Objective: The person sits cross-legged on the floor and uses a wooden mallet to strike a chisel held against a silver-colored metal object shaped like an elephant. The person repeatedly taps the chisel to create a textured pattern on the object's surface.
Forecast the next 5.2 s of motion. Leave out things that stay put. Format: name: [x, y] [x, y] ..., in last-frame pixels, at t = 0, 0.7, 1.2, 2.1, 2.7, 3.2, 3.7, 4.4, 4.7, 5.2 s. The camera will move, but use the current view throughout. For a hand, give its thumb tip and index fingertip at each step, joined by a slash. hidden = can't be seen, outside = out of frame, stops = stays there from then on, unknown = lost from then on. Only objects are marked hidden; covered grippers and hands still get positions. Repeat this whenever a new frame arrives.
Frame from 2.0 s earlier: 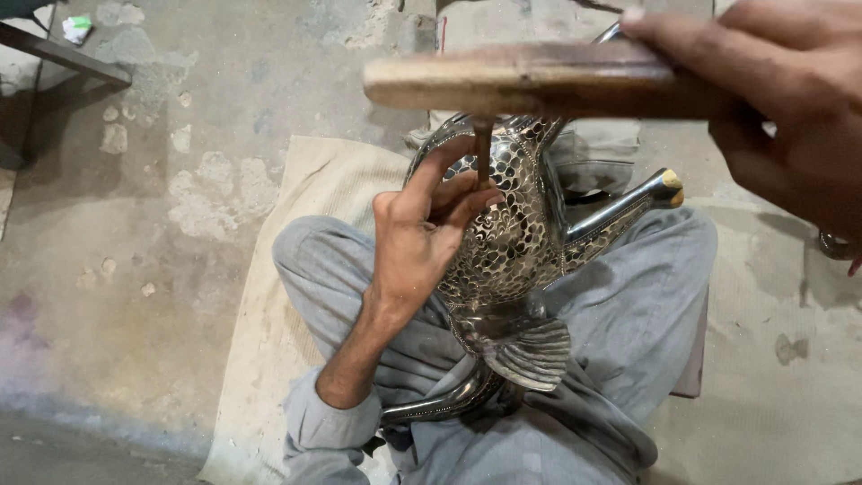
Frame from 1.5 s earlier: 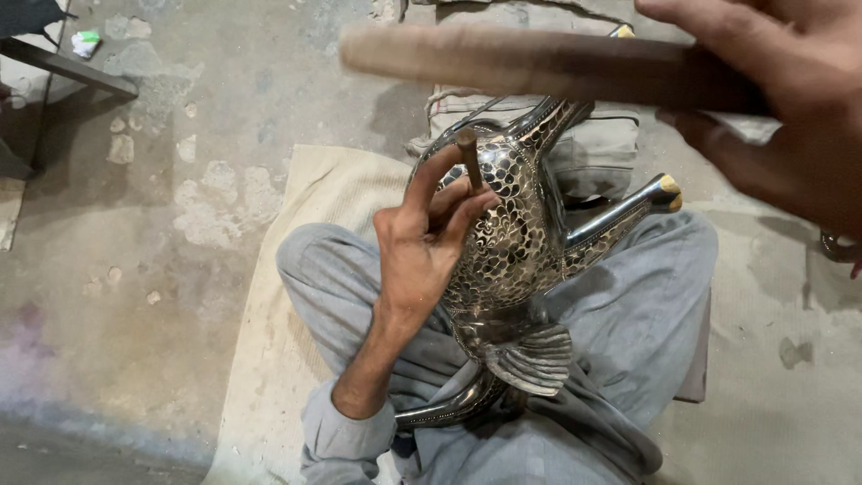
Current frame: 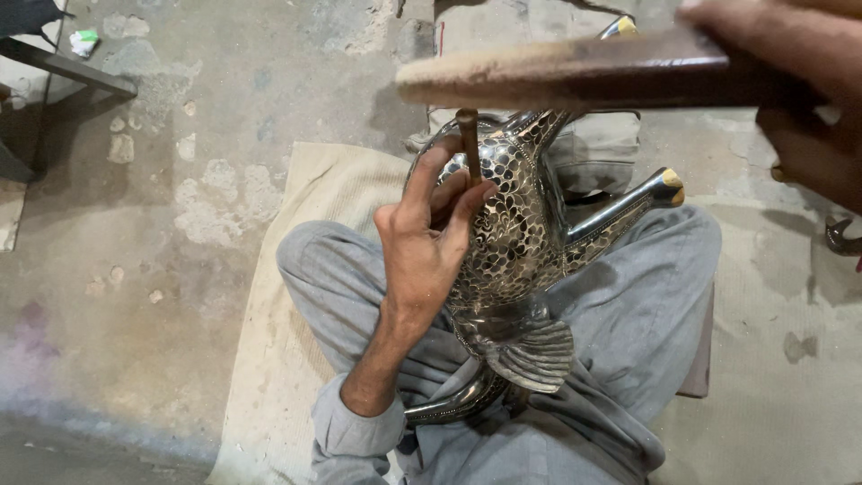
flat wooden mallet stick: [599, 75] [659, 57] [659, 42] [578, 40] [645, 51] [716, 116] [622, 200] [650, 173] [688, 172] [686, 199]
small metal chisel: [471, 151] [475, 147] [478, 146] [480, 150] [482, 151] [543, 154] [547, 166] [552, 164] stops
left hand: [486, 184]/[460, 138] [484, 186]/[461, 136] [486, 186]/[464, 133] [485, 190]/[465, 137] [480, 194]/[465, 138] [515, 197]/[544, 138] [514, 193]/[560, 142] [518, 200]/[560, 142] [517, 194]/[562, 144] [516, 200]/[562, 152]
right hand: [747, 104]/[715, 29] [715, 78]/outside [714, 92]/[709, 2] [693, 109]/[664, 22] [686, 114]/[661, 29] [672, 226]/[706, 184] [652, 283]/[668, 212] [690, 258]/[713, 187] [688, 265]/[715, 207] [680, 273]/[718, 218]

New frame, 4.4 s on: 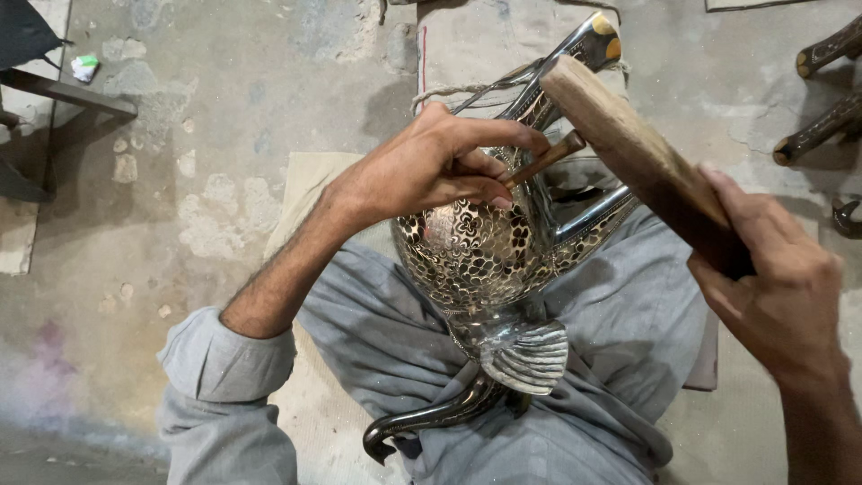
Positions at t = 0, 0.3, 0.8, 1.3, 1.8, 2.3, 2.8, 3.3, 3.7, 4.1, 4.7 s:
flat wooden mallet stick: [646, 164] [685, 162] [685, 188] [740, 188] [779, 189] [772, 208] [770, 216] [737, 202] [723, 213] [657, 175] [690, 257]
small metal chisel: [543, 162] [543, 164] [544, 168] [547, 173] [549, 177] [554, 178] [554, 181] [556, 181] [555, 178] [561, 183] [560, 195]
left hand: [511, 199]/[549, 139] [510, 194]/[551, 141] [509, 200]/[552, 150] [508, 207]/[554, 151] [511, 207]/[560, 155] [507, 207]/[558, 162] [511, 205]/[562, 162] [512, 206]/[564, 162] [509, 204]/[560, 159] [515, 202]/[562, 166] [512, 208]/[559, 177]
right hand: [693, 248]/[711, 176] [690, 256]/[714, 195] [683, 264]/[719, 207] [672, 264]/[704, 235] [670, 269]/[699, 244] [664, 277]/[689, 256] [662, 283]/[700, 251] [664, 286]/[700, 249] [665, 277]/[699, 242] [644, 282]/[691, 218] [650, 282]/[673, 269]

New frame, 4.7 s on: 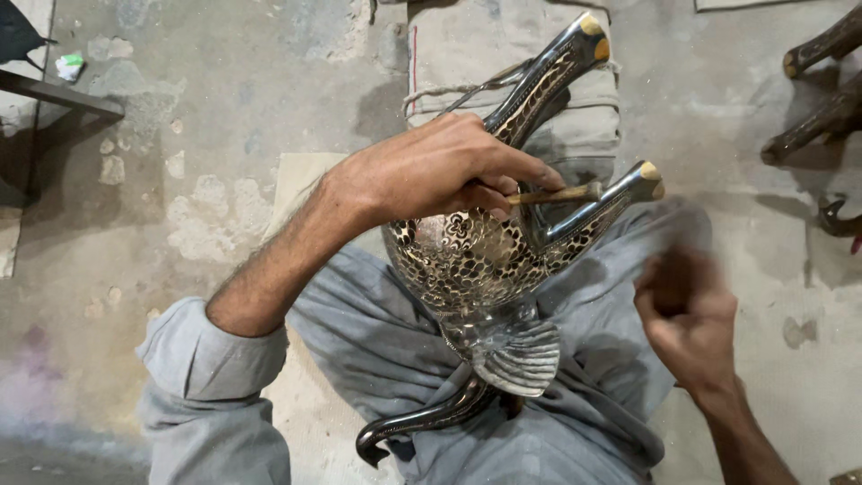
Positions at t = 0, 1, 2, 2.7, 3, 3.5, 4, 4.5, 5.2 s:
flat wooden mallet stick: [680, 256] [691, 212] [564, 76] [504, 81] [494, 51] [557, 75] [516, 88] [525, 35] [531, 73]
small metal chisel: [552, 195] [551, 169] [440, 170] [438, 175] [437, 171] [439, 174] [436, 176] [439, 172] [439, 164]
left hand: [504, 209]/[551, 177] [517, 202]/[555, 157] [461, 193]/[418, 149] [460, 193]/[416, 155] [458, 194]/[417, 154] [460, 196]/[421, 160] [461, 195]/[419, 158] stops
right hand: [642, 281]/[664, 268] [633, 314]/[686, 259] [688, 151]/[669, 51] [686, 93]/[618, 3] [695, 83]/outside [717, 95]/[645, 10] [708, 101]/[651, 18] [706, 89]/[648, 23] [715, 79]/[659, 4]

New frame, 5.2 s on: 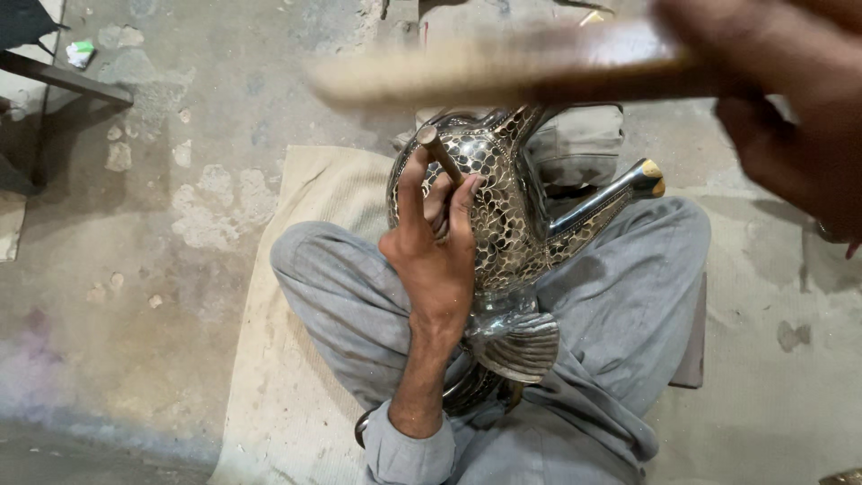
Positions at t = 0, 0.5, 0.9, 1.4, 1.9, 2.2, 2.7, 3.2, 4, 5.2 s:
flat wooden mallet stick: [539, 70] [551, 69] [537, 75] [548, 31] [548, 36] [536, 91] [496, 36] [478, 26] [623, 77] [551, 11]
small metal chisel: [444, 159] [447, 155] [448, 152] [453, 152] [454, 154] [455, 159] [447, 165] [445, 164] [438, 147] [444, 136]
left hand: [464, 187]/[423, 147] [469, 181]/[428, 140] [467, 182]/[426, 142] [471, 180]/[431, 140] [472, 187]/[434, 145] [473, 188]/[435, 145] [469, 190]/[433, 151] [472, 188]/[431, 149] [452, 167]/[430, 121] [467, 171]/[425, 110]
right hand: [717, 82]/[666, 6] [716, 79]/[664, 19] [680, 85]/[635, 25] [663, 84]/[626, 9] [652, 76]/[608, 7] [652, 83]/[610, 24] [666, 84]/[622, 14] [661, 65]/[600, 1] [732, 137]/[718, 63] [649, 75]/outside

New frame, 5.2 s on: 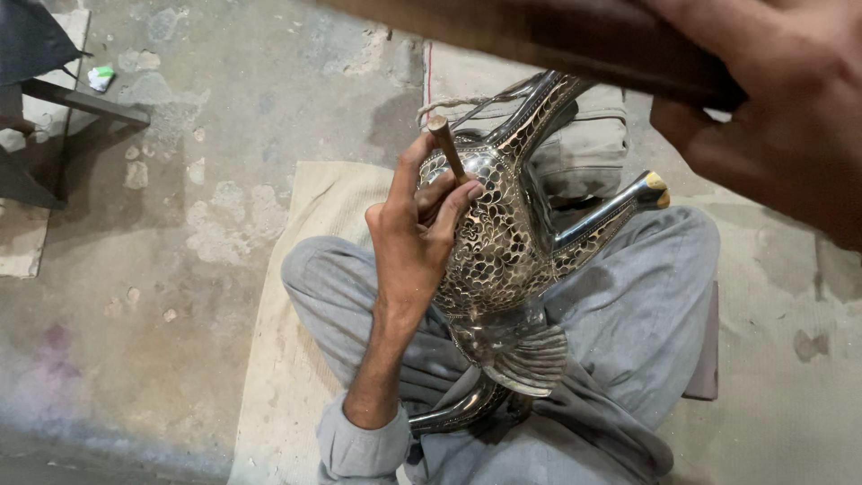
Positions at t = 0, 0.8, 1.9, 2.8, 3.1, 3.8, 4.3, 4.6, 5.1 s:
flat wooden mallet stick: [552, 30] [521, 31] [591, 37] [580, 64] [556, 34] [594, 105] [562, 95] [581, 104] [583, 82]
left hand: [473, 184]/[431, 126] [471, 183]/[425, 132] [473, 178]/[432, 125] [470, 182]/[435, 124] [472, 183]/[437, 128] [478, 192]/[445, 138] [477, 192]/[442, 139] [473, 189]/[435, 141] [473, 192]/[436, 145]
right hand: [651, 89]/outside [668, 81]/[604, 5] [733, 79]/[675, 15] [716, 93]/[660, 30] [685, 82]/[629, 13] [671, 107]/[624, 68] [683, 108]/[630, 41] [694, 96]/[632, 54] [707, 89]/[669, 36]

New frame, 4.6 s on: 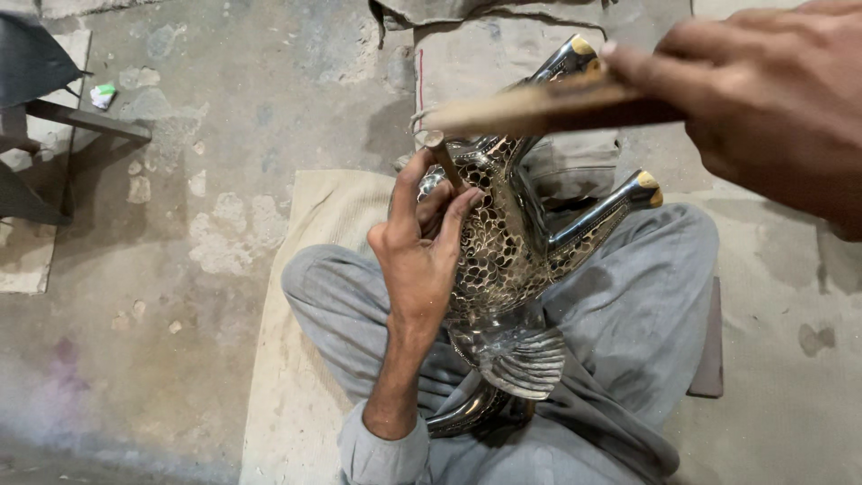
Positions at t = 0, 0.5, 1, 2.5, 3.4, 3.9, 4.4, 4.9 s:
flat wooden mallet stick: [572, 105] [574, 83] [573, 84] [632, 28] [554, 90] [551, 84] [580, 84] [607, 127]
small metal chisel: [447, 164] [448, 168] [445, 161] [452, 150] [451, 158] [455, 166] [471, 165] [495, 166]
left hand: [469, 193]/[429, 147] [469, 196]/[430, 151] [466, 191]/[431, 147] [468, 185]/[435, 141] [464, 192]/[432, 139] [478, 191]/[437, 143] [471, 192]/[454, 144] [487, 202]/[489, 142]
right hand: [686, 93]/[622, 54] [697, 86]/[657, 35] [697, 82]/[661, 20] [692, 67]/[658, 4] [673, 97]/[621, 40] [687, 90]/[625, 20] [696, 107]/[646, 31] [686, 186]/[669, 112]

